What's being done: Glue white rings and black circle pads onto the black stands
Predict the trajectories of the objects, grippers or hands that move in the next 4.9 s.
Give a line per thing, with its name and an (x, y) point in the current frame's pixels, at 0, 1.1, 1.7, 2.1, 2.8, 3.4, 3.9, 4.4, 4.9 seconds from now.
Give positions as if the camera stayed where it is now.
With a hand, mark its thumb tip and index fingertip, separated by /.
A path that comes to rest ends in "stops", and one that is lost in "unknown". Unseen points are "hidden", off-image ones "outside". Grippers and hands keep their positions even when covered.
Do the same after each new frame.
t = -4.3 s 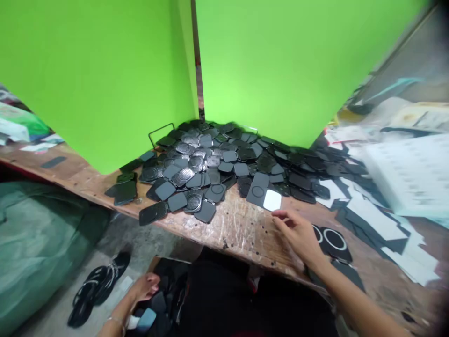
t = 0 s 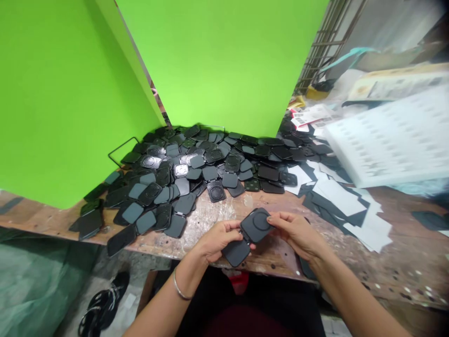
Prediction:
black folding stand with white ring: (246, 239) (250, 244) (249, 244) (248, 243) (248, 244) (259, 257) (225, 216) stops
black circle pad: (257, 225) (260, 231) (260, 231) (258, 229) (259, 231) (268, 242) (231, 205) stops
black circle pad: hidden hidden hidden hidden hidden hidden hidden (331, 211) (304, 205)
black and white pad backing sheet: hidden hidden hidden hidden hidden hidden (325, 206) (323, 206) (297, 195)
left hand: (246, 240)/(255, 230) (249, 245)/(259, 235) (252, 237)/(257, 235) (251, 237)/(257, 235) (254, 239)/(260, 237) (271, 248)/(264, 249) (224, 207)/(221, 199) (254, 229)/(259, 224) (273, 235)/(266, 221)
right hand: (267, 218)/(270, 224) (269, 224)/(276, 231) (268, 225)/(277, 232) (267, 224)/(274, 232) (269, 225)/(274, 234) (274, 222)/(281, 244) (348, 206)/(353, 202) (348, 207)/(351, 214) (323, 205)/(315, 214)

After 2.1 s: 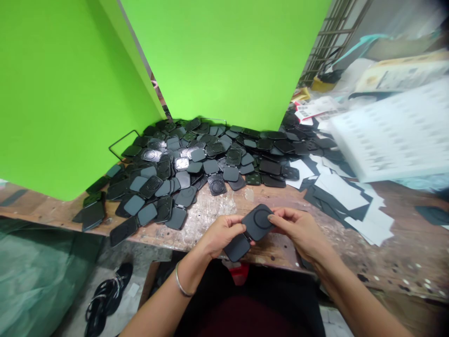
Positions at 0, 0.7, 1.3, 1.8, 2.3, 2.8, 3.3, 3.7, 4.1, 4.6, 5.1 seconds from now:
black folding stand with white ring: (248, 235) (248, 236) (258, 248) (225, 209) stops
black folding stand with white ring: (311, 241) (311, 241) (311, 241) (311, 241) (311, 241) (311, 241) (311, 241) (311, 241) (311, 241) (311, 241) (307, 232)
black circle pad: (258, 222) (259, 224) (268, 234) (231, 198) stops
black circle pad: hidden hidden hidden hidden (332, 205) (305, 198) (257, 222) (253, 226) (309, 229) (355, 202) outside
black and white pad backing sheet: hidden hidden hidden (326, 199) (324, 200) (298, 188) (252, 213) (249, 217) (236, 198) (296, 231) (387, 242)
left hand: (251, 229)/(257, 227) (254, 230)/(260, 229) (270, 239)/(264, 240) (225, 199)/(222, 192) (254, 222)/(259, 217) (273, 227)/(267, 213) (260, 220)/(259, 212) (245, 206)/(251, 212) (235, 192)/(236, 200) (300, 227)/(303, 222) (333, 261)/(331, 251)
right hand: (268, 216)/(275, 225) (269, 217)/(274, 226) (274, 214)/(281, 236) (349, 200)/(355, 196) (350, 200)/(352, 208) (325, 197)/(316, 207) (264, 216)/(260, 208) (268, 225)/(256, 217) (320, 233)/(319, 226) (353, 230)/(369, 201) (405, 230)/outside

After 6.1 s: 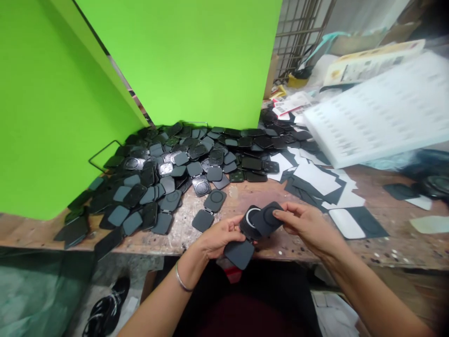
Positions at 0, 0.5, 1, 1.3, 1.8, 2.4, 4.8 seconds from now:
black folding stand with white ring: (245, 239) (244, 248) (245, 249) (246, 250) (247, 250) (249, 254) hidden
black circle pad: (268, 218) (254, 232) (254, 233) (255, 234) (256, 235) (258, 238) hidden
left hand: (251, 241)/(259, 220) (244, 249)/(261, 230) (244, 249)/(262, 231) (243, 251)/(262, 232) (250, 247)/(263, 230) (253, 252)/(266, 232) (113, 289)/(118, 288)
right hand: (273, 211)/(280, 217) (255, 224)/(257, 226) (255, 226)/(257, 228) (256, 226)/(259, 229) (259, 226)/(264, 233) (263, 229)/(267, 236) (271, 227)/(275, 239)

